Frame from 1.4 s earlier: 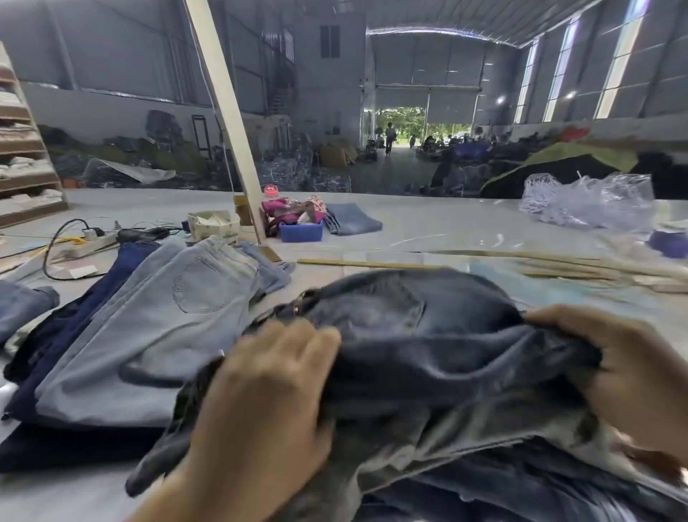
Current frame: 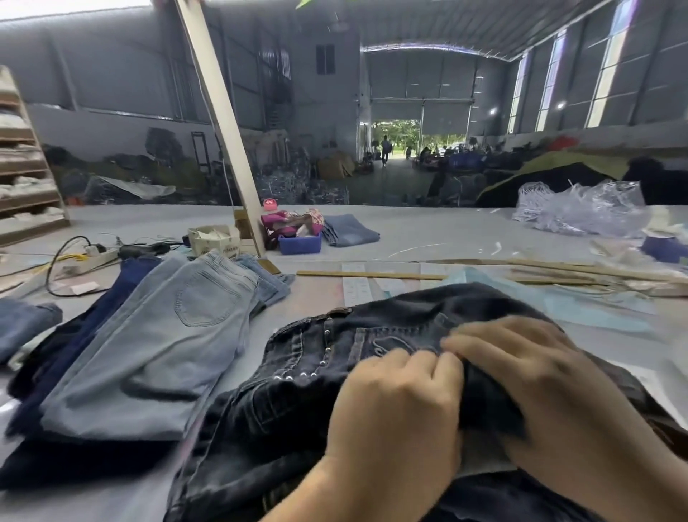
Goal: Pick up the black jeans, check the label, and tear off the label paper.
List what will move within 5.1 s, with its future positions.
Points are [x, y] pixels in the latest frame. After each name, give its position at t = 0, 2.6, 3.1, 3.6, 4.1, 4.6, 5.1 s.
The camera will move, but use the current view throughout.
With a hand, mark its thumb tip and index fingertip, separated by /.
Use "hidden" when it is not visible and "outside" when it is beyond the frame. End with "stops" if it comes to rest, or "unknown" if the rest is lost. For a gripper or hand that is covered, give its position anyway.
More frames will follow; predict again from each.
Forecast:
black jeans with studs: [376, 366] [403, 399] [423, 401] [429, 379] [419, 387] [433, 374] [433, 414]
right hand: [482, 424]/[445, 349] [333, 365]/[366, 353] [348, 322]/[343, 331] [376, 277]/[357, 281] [377, 301]/[374, 293] [315, 364]/[341, 347] [365, 324]/[367, 337]

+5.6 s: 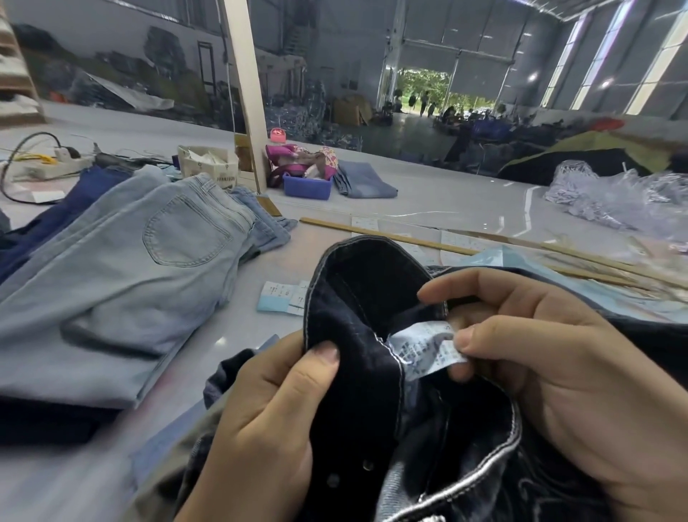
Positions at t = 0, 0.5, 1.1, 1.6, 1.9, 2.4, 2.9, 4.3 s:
black jeans with studs: [441, 420] [445, 425] [397, 366] [432, 398] [405, 391] stops
long blue backing strip with stickers: [572, 289] [572, 289] [572, 289] [572, 289] [572, 289] [408, 298] [401, 304] [398, 329]
left hand: [336, 354]/[371, 345] [348, 370]/[369, 352] [297, 181]/[295, 117] [499, 410]/[437, 332] [448, 321]/[418, 306] [383, 298]/[366, 301] [374, 307]/[371, 297] [375, 294]/[379, 301]
right hand: [464, 361]/[412, 313] [472, 382]/[419, 332] [609, 467]/[554, 302] [556, 512]/[535, 358] [533, 306]/[517, 299] [408, 315]/[410, 308] [407, 325]/[409, 314] [401, 311]/[396, 305]

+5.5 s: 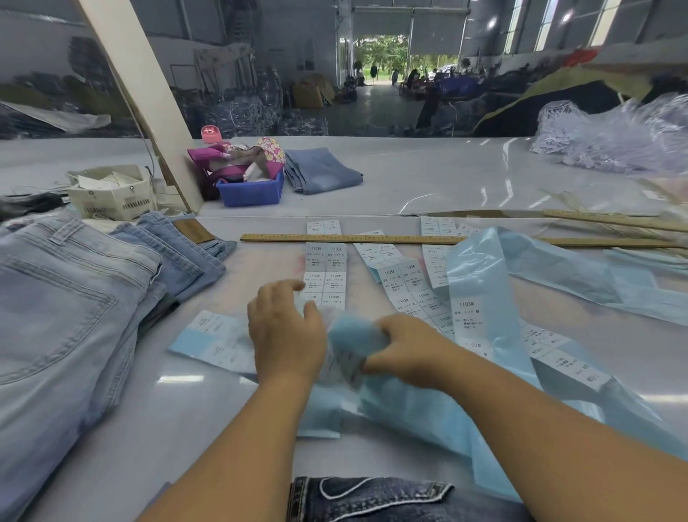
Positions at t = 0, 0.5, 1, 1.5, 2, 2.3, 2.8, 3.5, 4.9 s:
blue backing strip with size S stickers: [320, 404] [332, 392] [353, 338] [364, 329] [352, 359] [352, 353] [351, 364] [353, 364] [370, 379]
long blue backing strip with stickers: [398, 387] [426, 377] [445, 403] stops
short blue strip of white stickers: [231, 347] [275, 302] stops
small white size sticker: hidden hidden hidden hidden [368, 323] [365, 318] [360, 337] [362, 341] [374, 284]
left hand: [302, 301]/[301, 285] [350, 375]/[327, 323] [335, 295]/[331, 299] [378, 294]/[357, 301] [380, 345]/[365, 321] [345, 309]/[360, 316] [362, 340]/[360, 329] [359, 344]/[360, 339] [357, 275]/[355, 288]
right hand: [361, 369]/[367, 360] [413, 352]/[418, 311] [382, 331]/[382, 324] [371, 318]/[362, 335] [373, 337]/[365, 304] [369, 343]/[369, 301] [371, 365]/[359, 313] [375, 372]/[355, 316] [384, 325]/[382, 325]

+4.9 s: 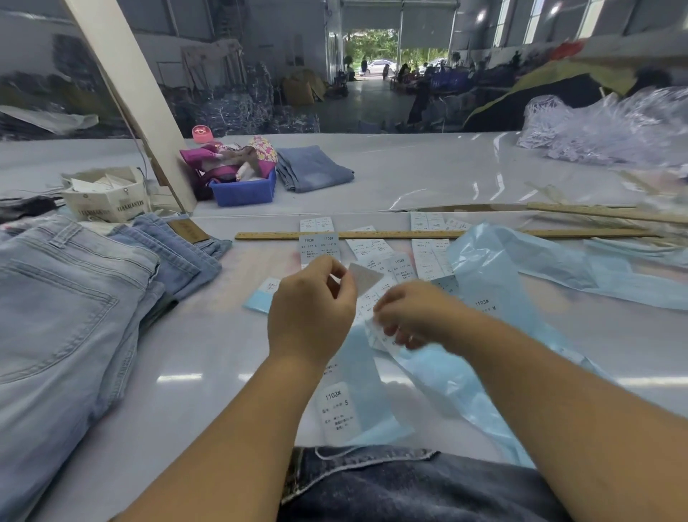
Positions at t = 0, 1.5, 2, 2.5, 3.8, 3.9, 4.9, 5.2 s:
small white size sticker: [363, 278] outside outside outside outside outside outside outside
left hand: [347, 270]/[346, 281] outside outside outside outside outside outside outside
right hand: [374, 316]/[372, 316] outside outside outside outside outside outside outside

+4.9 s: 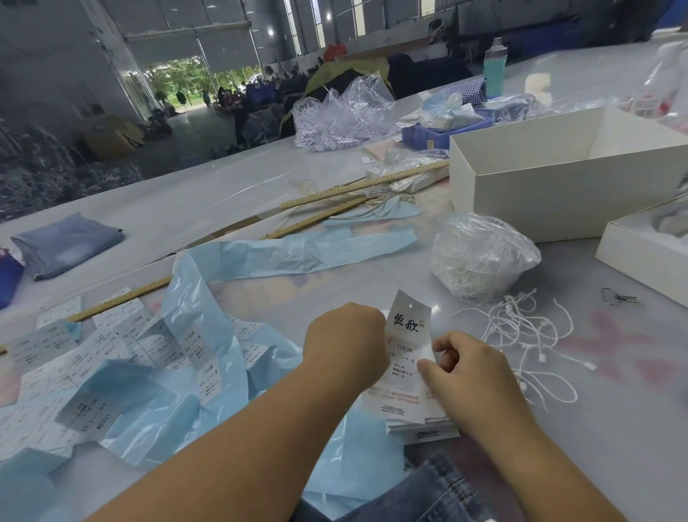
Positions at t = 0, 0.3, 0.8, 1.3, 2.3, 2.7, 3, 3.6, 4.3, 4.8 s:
small white size sticker: [401, 364] [400, 367] [400, 364] [410, 375] [420, 387] outside hidden hidden hidden hidden
white hang tag: [401, 358] [400, 358] [398, 356] [408, 366] [417, 386] outside hidden hidden hidden hidden
white tag string: hidden hidden hidden [492, 348] [452, 307] [150, 480] hidden hidden hidden hidden
left hand: [382, 326]/[369, 344] [392, 341]/[394, 338] [402, 326]/[406, 329] [415, 335]/[420, 337] [443, 301]/[435, 303] [37, 421]/outside unknown
right hand: [420, 359]/[431, 357] [434, 351]/[422, 342] [487, 373]/[472, 377] [477, 350]/[468, 354] [446, 307]/[425, 314] [178, 492]/outside unknown

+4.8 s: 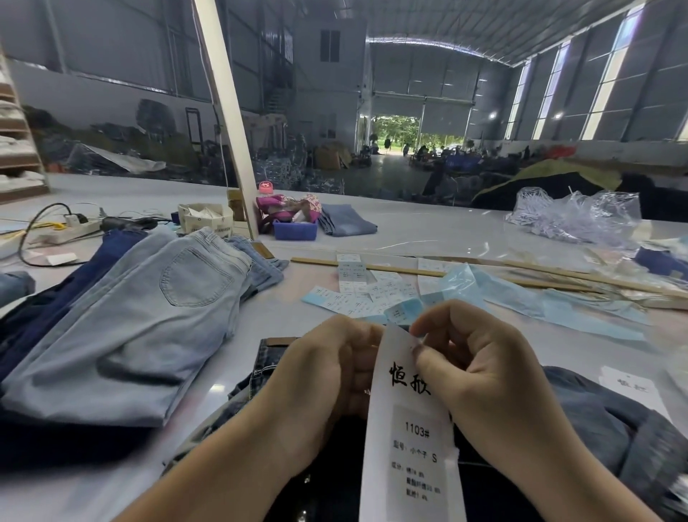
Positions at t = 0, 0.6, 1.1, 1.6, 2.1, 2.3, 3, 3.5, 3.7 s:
black jeans with studs: [430, 457] [430, 457] [430, 457] [430, 457] [430, 457] [430, 457] [385, 466] [369, 447] [370, 448]
small white size sticker: [415, 461] [413, 466] [425, 454] outside hidden hidden hidden hidden hidden
white hang tag: [412, 441] [411, 450] [425, 442] [332, 503] outside outside outside outside outside
white tag string: [420, 340] [413, 348] [460, 431] [448, 441] [371, 431] [371, 457] [352, 464] [349, 460] [355, 482]
left hand: [378, 340]/[420, 354] [410, 346]/[419, 365] [390, 336]/[387, 371] [334, 338]/[338, 358] [326, 363]/[319, 377] [318, 359]/[317, 365] [260, 501]/[266, 471] [293, 356]/[286, 357] [297, 353]/[294, 340]
right hand: [412, 348]/[408, 343] [399, 363]/[415, 374] [407, 328]/[400, 354] [328, 382]/[344, 402] [340, 403]/[362, 430] [345, 393]/[360, 427] [309, 375]/[327, 408] [264, 375]/[278, 403] [280, 379]/[302, 413]

